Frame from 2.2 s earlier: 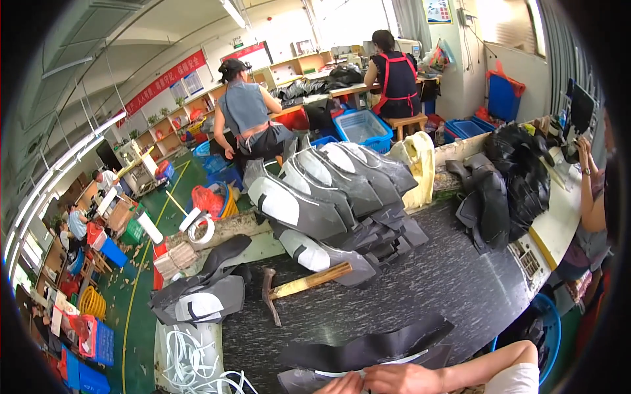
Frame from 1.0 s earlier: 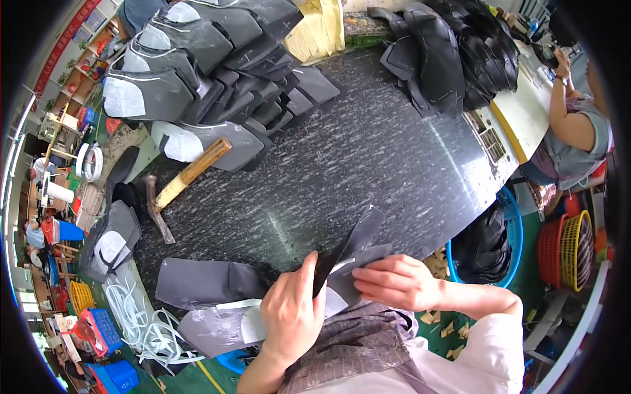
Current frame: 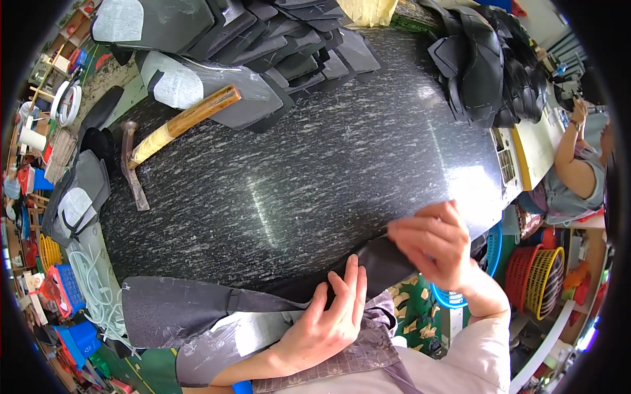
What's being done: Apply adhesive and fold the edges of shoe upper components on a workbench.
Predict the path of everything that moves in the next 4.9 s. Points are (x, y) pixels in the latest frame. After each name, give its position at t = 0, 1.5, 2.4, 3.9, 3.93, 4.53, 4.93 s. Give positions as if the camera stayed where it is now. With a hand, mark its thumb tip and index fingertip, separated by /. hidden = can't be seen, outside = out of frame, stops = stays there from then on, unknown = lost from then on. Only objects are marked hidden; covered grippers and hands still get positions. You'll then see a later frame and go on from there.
black and grey shoe upper: (276, 305) (293, 307) (271, 322) (479, 37) (487, 43) (477, 55) (477, 55)
black and grey shoe upper: (77, 204) (77, 204) (77, 204) (77, 204) (77, 204) (101, 196) (176, 231)
left hand: (342, 301)/(347, 272) (257, 327)/(269, 305) (236, 331)/(239, 321) (180, 282)/(181, 281) (199, 277)/(197, 276) (74, 192)/(71, 184) (160, 294)/(161, 271)
right hand: (393, 263)/(387, 246) (325, 314)/(311, 303) (304, 335)/(280, 322) (516, 64)/(516, 53) (516, 52)/(519, 44) (248, 168)/(215, 151) (218, 317)/(178, 338)

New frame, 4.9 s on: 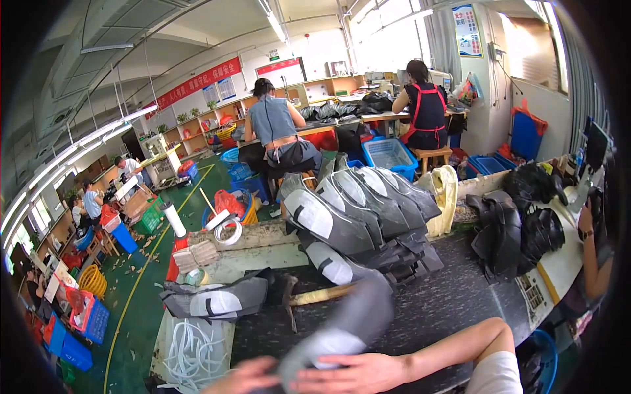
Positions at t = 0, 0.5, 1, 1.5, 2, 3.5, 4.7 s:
black and grey shoe upper: (333, 341) (374, 384) outside outside outside (382, 391) (369, 393)
white foam strip: hidden hidden hidden (235, 366) (295, 303) outside outside
left hand: (274, 383)/(280, 371) (223, 358)/(225, 352) (227, 378)/(212, 356) (225, 366)/(217, 346) (232, 379)/(213, 345) outside outside
right hand: outside outside/(361, 387) (269, 392)/(251, 381) (252, 359)/(249, 352) (316, 334)/(317, 328) (426, 380)/(427, 369) outside

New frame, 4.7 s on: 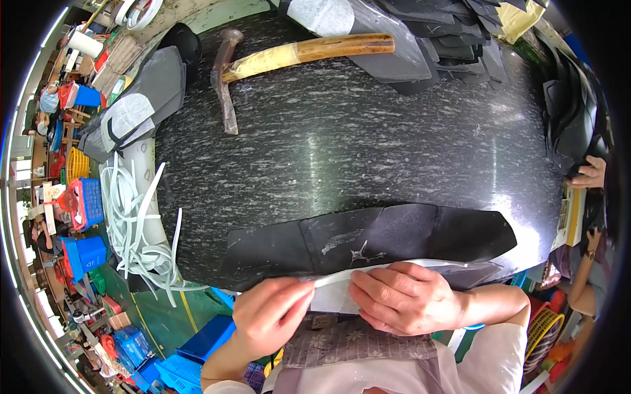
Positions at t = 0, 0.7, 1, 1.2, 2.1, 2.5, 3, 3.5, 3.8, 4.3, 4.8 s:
black and grey shoe upper: (360, 258) (356, 258) (362, 261) (367, 266) (347, 269) (347, 276) (350, 287) (354, 285) (345, 286) (347, 276) (369, 281)
white foam strip: (350, 275) (349, 271) (371, 266) (379, 267) (351, 268) (316, 275) hidden hidden hidden hidden hidden
left hand: (306, 292)/(308, 283) (293, 269)/(293, 264) (341, 324)/(350, 301) (337, 312)/(355, 287) (405, 283)/(413, 266) (404, 290)/(434, 261) (394, 300)/(417, 274) (402, 295)/(427, 266) (396, 301)/(412, 273) (339, 296)/(336, 288) (329, 291)/(341, 272)
right hand: (369, 308)/(356, 288) (344, 304)/(327, 273) (381, 311)/(365, 287) (395, 315)/(384, 303) (403, 306)/(399, 295) (432, 289)/(434, 271) (465, 255)/(472, 225) (465, 266)/(457, 260) (433, 341)/(431, 289) (397, 313)/(379, 289) (401, 306)/(394, 284)

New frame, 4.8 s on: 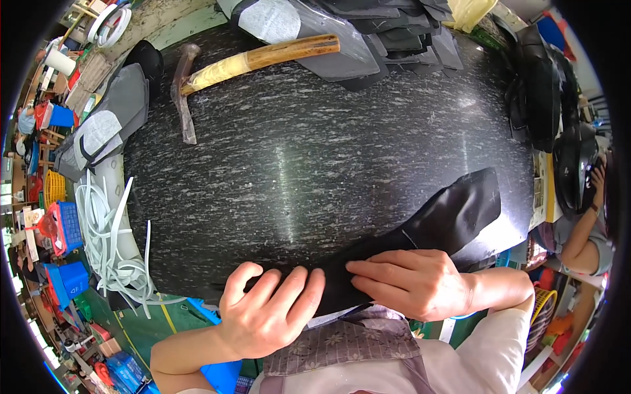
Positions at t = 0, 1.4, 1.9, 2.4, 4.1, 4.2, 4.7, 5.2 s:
black and grey shoe upper: (337, 278) (299, 288) (351, 268) (532, 67) (502, 68) stops
black and grey shoe upper: (104, 128) (104, 128) (104, 128) (104, 128) (261, 247) (282, 241) (288, 276) (319, 263)
white foam strip: hidden hidden hidden hidden (154, 231) (155, 227) (209, 284) (349, 274)
left hand: (298, 291)/(306, 271) (255, 324)/(246, 300) (318, 312)/(344, 281) (243, 238)/(241, 228) (149, 238)/(143, 230) (151, 239)/(146, 231) (195, 300)/(202, 278) (316, 291)/(320, 278)
right hand: (375, 299)/(362, 278) (329, 310)/(315, 296) (371, 290)/(364, 277) (558, 69)/(564, 65) (367, 202)/(347, 197) (369, 235)/(358, 227) (333, 289)/(311, 255) (402, 260)/(407, 254)

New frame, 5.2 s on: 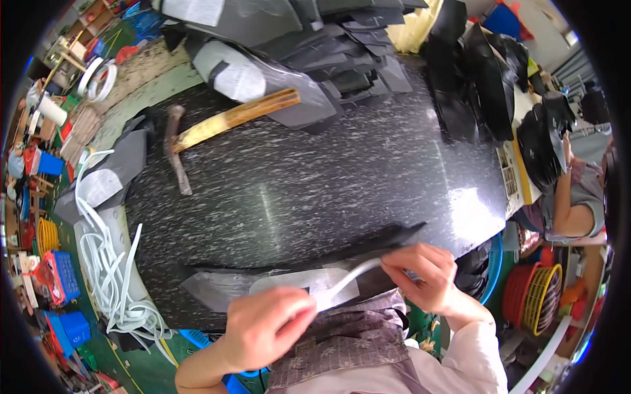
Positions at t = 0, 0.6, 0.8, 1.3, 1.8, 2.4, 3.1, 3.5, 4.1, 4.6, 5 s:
black and grey shoe upper: (306, 281) (313, 276) (310, 276) (303, 281) (291, 288) (277, 294) (291, 285) (296, 264) (300, 290) (308, 308) (304, 301)
white foam strip: (335, 289) (320, 277) (314, 278) (303, 279) (288, 282) (270, 280) hidden hidden (307, 280) hidden hidden
left hand: (309, 307)/(310, 294) (294, 297)/(294, 284) (295, 292)/(297, 279) (285, 292)/(282, 281) (256, 298)/(254, 290) (237, 282)/(232, 276) (291, 308)/(282, 302) (330, 287)/(317, 277) (350, 279)/(347, 263) (348, 295)/(364, 268) (345, 296)/(362, 272)
right hand: (382, 271)/(384, 265) (371, 257)/(373, 248) (369, 275)/(350, 261) (335, 297)/(319, 294) (312, 311)/(304, 294) (305, 317)/(277, 278) (376, 272)/(354, 260) (364, 284)/(339, 272) (353, 313)/(344, 302) (382, 292)/(375, 282) (426, 264)/(417, 258)

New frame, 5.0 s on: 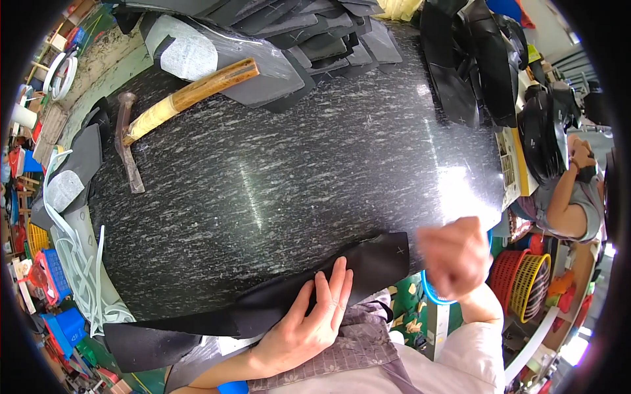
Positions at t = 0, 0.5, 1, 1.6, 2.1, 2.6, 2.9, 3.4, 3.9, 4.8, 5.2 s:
black and grey shoe upper: (271, 307) (280, 300) (276, 297) (299, 299) (289, 302) (273, 306) (263, 313) (314, 287) (315, 289) (460, 211) (480, 49)
left hand: (321, 298)/(340, 271) (264, 305)/(263, 289) (260, 308)/(258, 295) (259, 318)/(272, 297) (248, 316)/(256, 299) (229, 312)/(227, 290) (204, 316)/(211, 301) (308, 330)/(288, 299) (325, 317)/(311, 285) (164, 289)/(157, 271) (233, 283)/(237, 272)
right hand: (414, 265)/(403, 260) (337, 323)/(318, 280) (334, 311)/(302, 295) (343, 303)/(319, 287) (322, 320)/(310, 306) (305, 327)/(275, 310) (301, 325)/(264, 313) (359, 291)/(347, 275) (354, 307)/(350, 289) (470, 217)/(490, 201) (477, 42)/(502, 25)

